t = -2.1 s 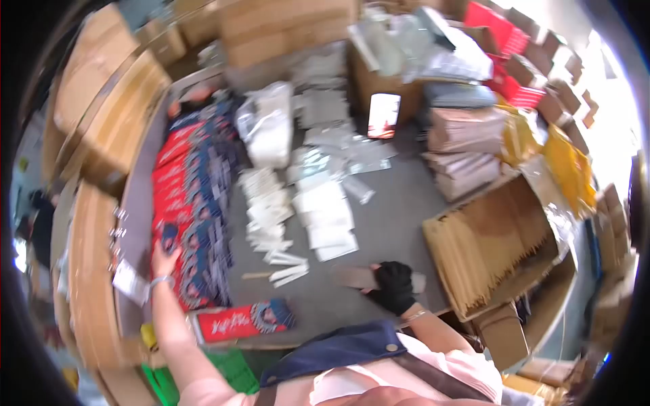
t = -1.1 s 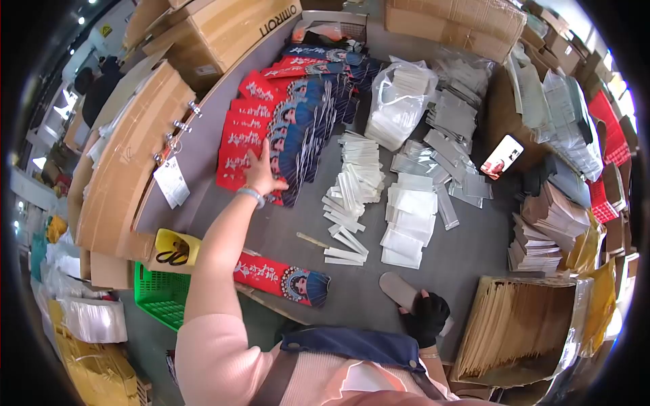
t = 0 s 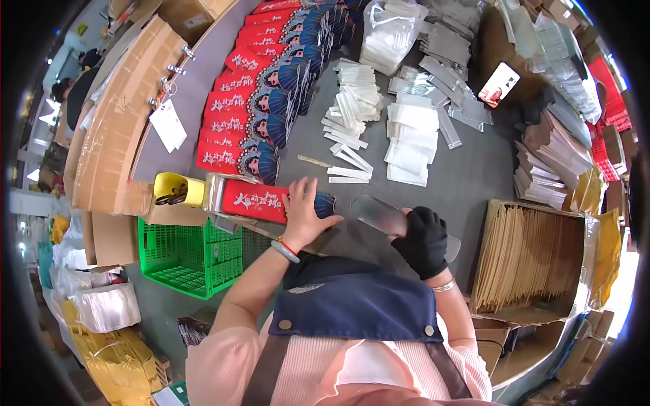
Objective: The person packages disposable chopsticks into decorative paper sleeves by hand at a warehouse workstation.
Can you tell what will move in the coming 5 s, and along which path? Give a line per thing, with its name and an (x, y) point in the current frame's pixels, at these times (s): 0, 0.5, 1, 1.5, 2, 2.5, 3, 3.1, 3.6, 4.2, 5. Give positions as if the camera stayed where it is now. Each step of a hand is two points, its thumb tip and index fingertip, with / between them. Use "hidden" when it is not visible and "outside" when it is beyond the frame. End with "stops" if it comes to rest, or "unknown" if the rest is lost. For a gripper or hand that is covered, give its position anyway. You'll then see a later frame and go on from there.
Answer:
flat metal guide blade: (400, 225) (363, 219) (379, 220) stops
red and blue paper sleeve: (274, 202) (278, 202) (287, 203) (287, 203) (287, 203) (287, 203) (287, 203) (287, 203) (287, 203) (287, 203) (296, 207)
single wooden chopstick: hidden hidden hidden hidden (551, 246) (422, 313) hidden hidden hidden hidden hidden
pair of wooden chopsticks: hidden hidden hidden hidden hidden hidden hidden hidden hidden (548, 256) (381, 212)
folded white napkin: hidden hidden hidden hidden hidden hidden hidden hidden (398, 186) (386, 206) (377, 217)
thin white toothpick packet: hidden hidden (346, 178) (381, 172) (375, 174) (385, 176) hidden hidden hidden (371, 196) (365, 206)
left hand: (338, 215)/(318, 180) (336, 217)/(314, 179) (341, 167)/(342, 165) (380, 175)/(381, 170) (376, 179)/(378, 173) (386, 181)/(385, 177) (392, 174)/(396, 168) (390, 180)/(393, 175) (387, 175)/(391, 164) (374, 208)/(380, 196) (349, 234)/(357, 197)
right hand: (395, 238)/(406, 210) (343, 235)/(350, 205) (511, 271)/(523, 269) (525, 260)/(528, 261) (538, 270)/(540, 270) (422, 327)/(430, 321) (500, 287)/(503, 287) (513, 278)/(520, 276) (514, 273)/(518, 270) (525, 282)/(531, 276) (401, 216)/(403, 209)

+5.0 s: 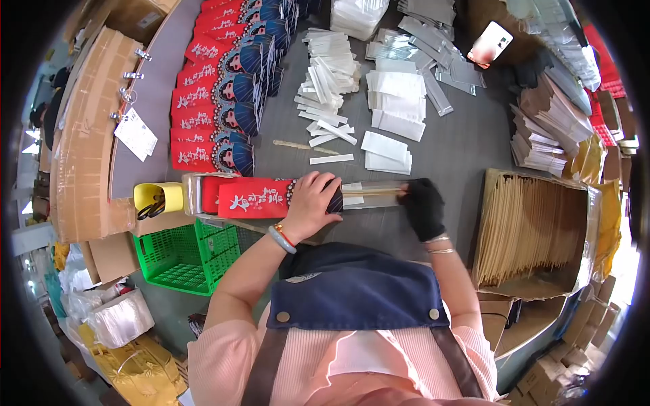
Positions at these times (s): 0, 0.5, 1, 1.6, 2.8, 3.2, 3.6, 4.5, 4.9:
flat metal guide blade: (372, 199) (387, 184) (378, 207) (364, 200) (364, 200) (364, 200) (364, 200) (382, 190) (389, 202)
red and blue paper sleeve: (278, 198) (253, 167) (211, 149) (211, 149) (211, 149) (211, 149) (211, 149) (211, 149) hidden
red and blue paper sleeve: hidden (213, 201) (259, 194) (260, 195) (260, 195) (260, 195) (262, 195) (257, 178) (209, 148)
pair of wooden chopsticks: hidden hidden hidden hidden (444, 178) (428, 168) (375, 202) hidden hidden
thin white toothpick packet: (331, 159) (331, 159) (331, 159) (361, 152) (366, 227) (369, 233) hidden hidden hidden
left hand: (338, 218)/(342, 179) (302, 181)/(316, 171) (322, 198)/(293, 161) (350, 151)/(347, 148) (354, 232)/(353, 226) (353, 231)/(351, 230) (332, 215)/(330, 183) (316, 192)/(331, 183) (323, 200)/(293, 163)
right hand: (392, 194)/(394, 186) (385, 208)/(400, 179) (373, 223)/(382, 194) (517, 231)/(523, 230) (442, 201)/(442, 192) (446, 201)/(444, 193) (414, 215)/(411, 202) (390, 213)/(403, 185) (388, 220)/(398, 191)

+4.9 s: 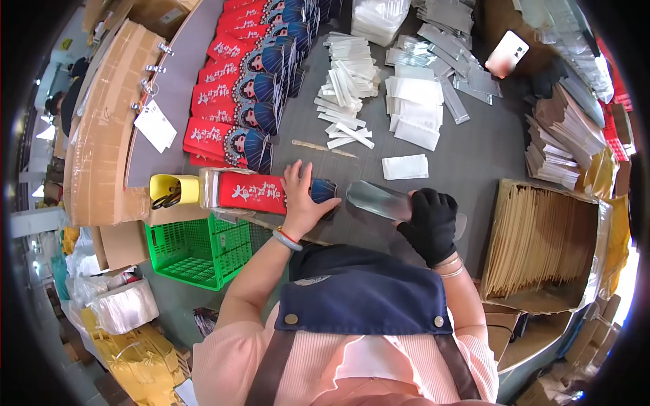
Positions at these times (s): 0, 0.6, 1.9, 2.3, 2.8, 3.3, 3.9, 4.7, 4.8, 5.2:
flat metal guide blade: (402, 207) (373, 205) (379, 203) (379, 203) (382, 203) (402, 203) (377, 203) stops
red and blue paper sleeve: (274, 194) (276, 193) (280, 193) (286, 196) (294, 195) (227, 149) stops
pair of wooden chopsticks: hidden hidden (481, 189) (375, 200) hidden hidden hidden hidden hidden hidden
folded white napkin: (405, 167) (405, 167) (375, 204) (370, 202) hidden hidden hidden hidden hidden hidden
folded white napkin: hidden hidden (405, 165) (405, 165) (405, 165) (405, 165) (405, 165) (427, 167) (436, 179) (424, 212)
thin white toothpick packet: hidden hidden hidden hidden hidden (350, 136) (352, 133) (395, 166) (392, 171) hidden
left hand: (338, 201)/(310, 164) (335, 198)/(314, 162) (361, 205)/(362, 187) (346, 220)/(349, 183) (345, 214)/(363, 201) (337, 198)/(313, 157) (344, 145)/(340, 132) (393, 172)/(392, 161) (393, 183)/(391, 171) (350, 210)/(355, 184)
right hand: (400, 224)/(412, 196) (361, 224)/(369, 192) (501, 232)/(503, 221) (413, 204)/(411, 196) (381, 221)/(389, 187) (401, 222)/(414, 192) (409, 205)/(422, 179) (524, 259)/(530, 255) (524, 258)/(531, 255) (519, 244)/(522, 236)

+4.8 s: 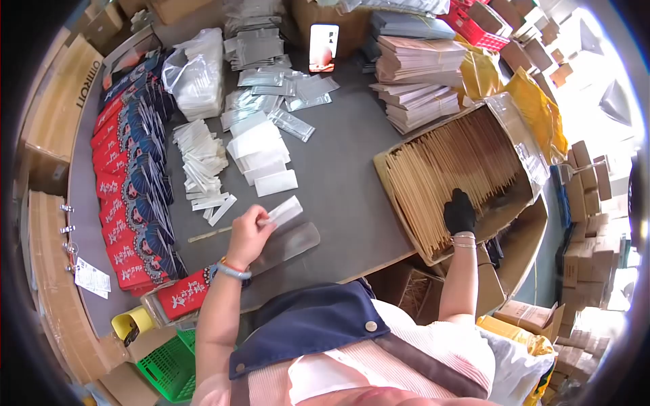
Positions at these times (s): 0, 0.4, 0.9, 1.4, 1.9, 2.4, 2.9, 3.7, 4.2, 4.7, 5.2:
flat metal guide blade: (286, 248) (286, 248) (286, 248) (286, 248) (294, 234) (302, 219) (291, 246) (280, 252) stops
red and blue paper sleeve: (198, 289) (198, 289) (202, 290) (212, 284) (207, 286) (124, 269) (124, 269) hidden hidden hidden hidden
red and blue paper sleeve: hidden hidden hidden hidden (163, 306) (207, 286) (197, 291) (191, 294) stops
pair of wooden chopsticks: hidden (403, 172) (268, 255) hidden hidden hidden hidden hidden hidden hidden hidden
folded white napkin: (283, 213) (264, 255) (264, 255) hidden hidden hidden hidden hidden hidden hidden hidden
left hand: (275, 229)/(267, 221) (257, 270)/(246, 249) (253, 284)/(238, 256) (264, 275)/(253, 244) (259, 274)/(260, 248) (264, 259)/(235, 236) (246, 268)/(208, 252) (216, 213)/(214, 211) (218, 218)/(217, 214) (219, 220)/(218, 217) (219, 225)/(218, 223)
right hand: (448, 201)/(453, 194) (424, 199)/(423, 190) (290, 250)/(283, 244) (272, 259)/(266, 247) (284, 259)/(270, 232) (299, 240)/(299, 211) (289, 264)/(279, 236) (488, 187)/(490, 188) (481, 187)/(482, 186) stops

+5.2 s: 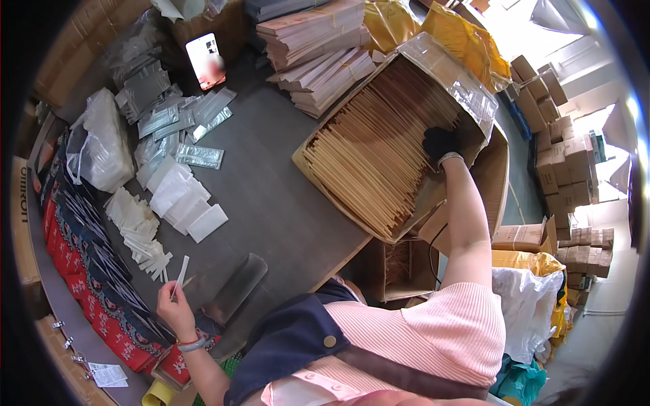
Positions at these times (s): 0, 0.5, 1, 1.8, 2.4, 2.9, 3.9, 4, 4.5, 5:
folded white napkin: (207, 223) (207, 223) (207, 223) (207, 223) (217, 234) stops
thin white toothpick packet: (181, 274) (181, 275) (181, 277) (186, 279) (228, 251) stops
right hand: (425, 140)/(427, 139) (422, 140)/(423, 138) (427, 143)/(431, 141) (395, 292)/(396, 282) (386, 157)/(387, 153) (382, 155)/(384, 153) (388, 266)/(392, 250) (381, 235)/(390, 215) (372, 162)/(380, 135) (405, 93)/(414, 80)

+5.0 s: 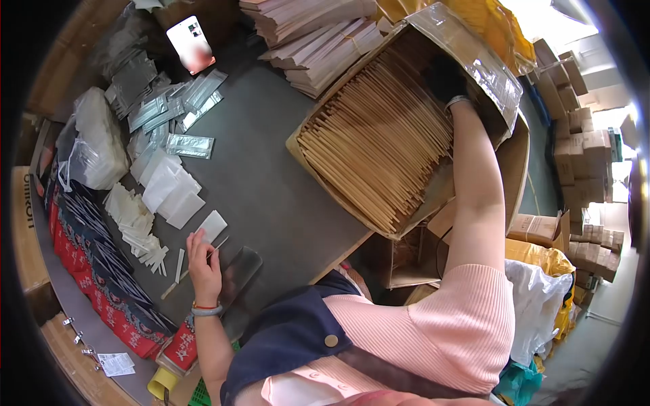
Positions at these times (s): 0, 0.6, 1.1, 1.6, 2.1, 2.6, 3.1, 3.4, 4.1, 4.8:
pair of wooden chopsticks: hidden hidden hidden hidden hidden hidden hidden hidden (226, 249) (232, 274)
folded white napkin: (211, 227) (211, 227) (211, 227) (211, 226) (211, 227) (211, 226) (210, 251) (208, 251) (218, 281) (225, 284)
right hand: (418, 70)/(429, 55) (398, 89)/(412, 80) (395, 118)/(403, 102) (377, 174)/(382, 169) (380, 195)/(382, 188) (401, 286)/(403, 273) (406, 172)/(412, 154) (409, 166)/(413, 149) (269, 243)/(255, 235) (249, 253)/(240, 248)

